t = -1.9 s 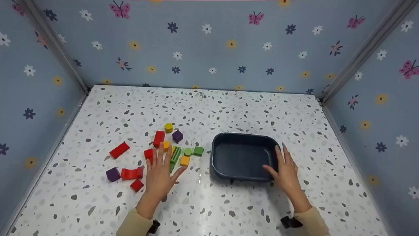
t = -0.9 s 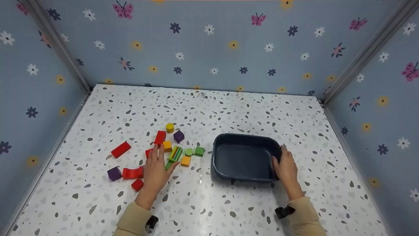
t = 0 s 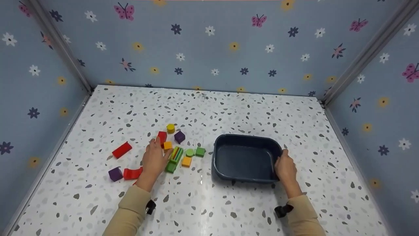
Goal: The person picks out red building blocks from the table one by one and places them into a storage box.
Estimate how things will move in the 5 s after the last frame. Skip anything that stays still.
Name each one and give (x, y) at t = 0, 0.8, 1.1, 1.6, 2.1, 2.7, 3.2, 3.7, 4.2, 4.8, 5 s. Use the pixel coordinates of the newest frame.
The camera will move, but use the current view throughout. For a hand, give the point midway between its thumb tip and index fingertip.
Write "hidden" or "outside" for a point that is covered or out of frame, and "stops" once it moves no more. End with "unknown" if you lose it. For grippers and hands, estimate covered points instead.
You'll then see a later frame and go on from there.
red rectangular block: (162, 138) (162, 138) (163, 136) (163, 136) (163, 136) (162, 136) (168, 133) (181, 133) (200, 142) (220, 149) (226, 153)
left hand: (161, 141) (159, 132) (159, 132) (158, 135) (158, 135) (157, 136) (163, 131) (176, 130) (196, 138) (215, 146) (221, 150)

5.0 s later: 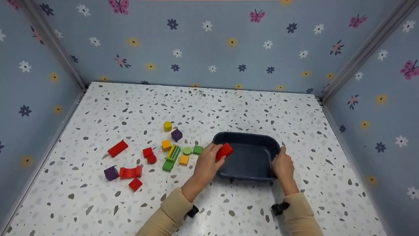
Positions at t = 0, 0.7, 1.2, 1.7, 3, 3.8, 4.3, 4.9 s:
red rectangular block: (224, 151) (231, 161) (231, 167) (231, 168) (227, 168) stops
left hand: (219, 148) (226, 158) (224, 163) (222, 163) (225, 154) (204, 151) (188, 154) (169, 158)

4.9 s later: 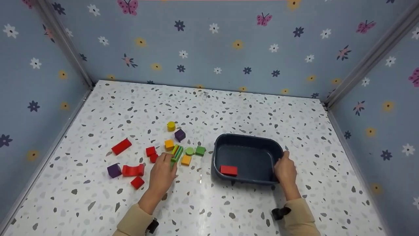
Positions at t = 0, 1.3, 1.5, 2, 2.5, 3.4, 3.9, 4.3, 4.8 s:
red cylinder block: (154, 158) hidden hidden hidden hidden hidden (177, 155) (185, 154) (194, 154)
left hand: (172, 157) (155, 152) (154, 153) (151, 151) (150, 151) (163, 151) (173, 151) (182, 151) (191, 151)

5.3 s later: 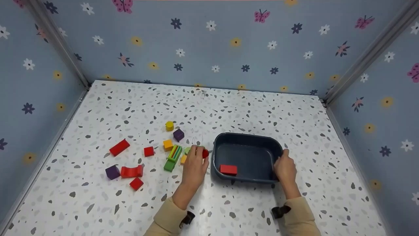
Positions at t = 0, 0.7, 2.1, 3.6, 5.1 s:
red cylinder block: (205, 153) (221, 154) hidden hidden (222, 159)
left hand: (202, 150) (217, 151) (222, 150) (223, 153) (213, 148)

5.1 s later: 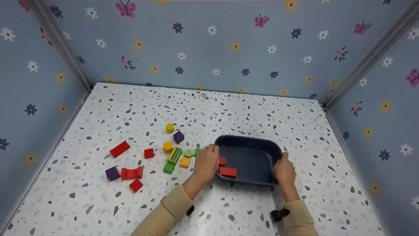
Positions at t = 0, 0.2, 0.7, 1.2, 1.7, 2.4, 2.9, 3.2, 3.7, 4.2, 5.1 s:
red arch block: (132, 173) (132, 173) (132, 173) (132, 173) (132, 173) (132, 173) (132, 173) (132, 173) (138, 171) (139, 170) (152, 165)
left hand: (212, 150) (207, 150) (190, 149) (168, 153) (150, 157) (135, 161) (132, 164) (131, 165) (131, 167) (132, 165) (149, 159)

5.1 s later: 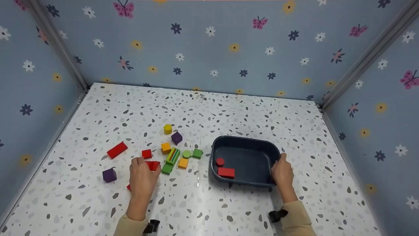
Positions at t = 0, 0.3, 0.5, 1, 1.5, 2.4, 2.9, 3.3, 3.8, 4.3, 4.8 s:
red arch block: (151, 166) (158, 162) (163, 160) (179, 157) (193, 156) (216, 155) (226, 156) (229, 154) (233, 156) (233, 159) (234, 160)
left hand: (147, 160) (154, 157) (159, 155) (176, 151) (189, 150) (212, 149) (222, 149) (225, 147) (227, 149) (227, 153) (227, 153)

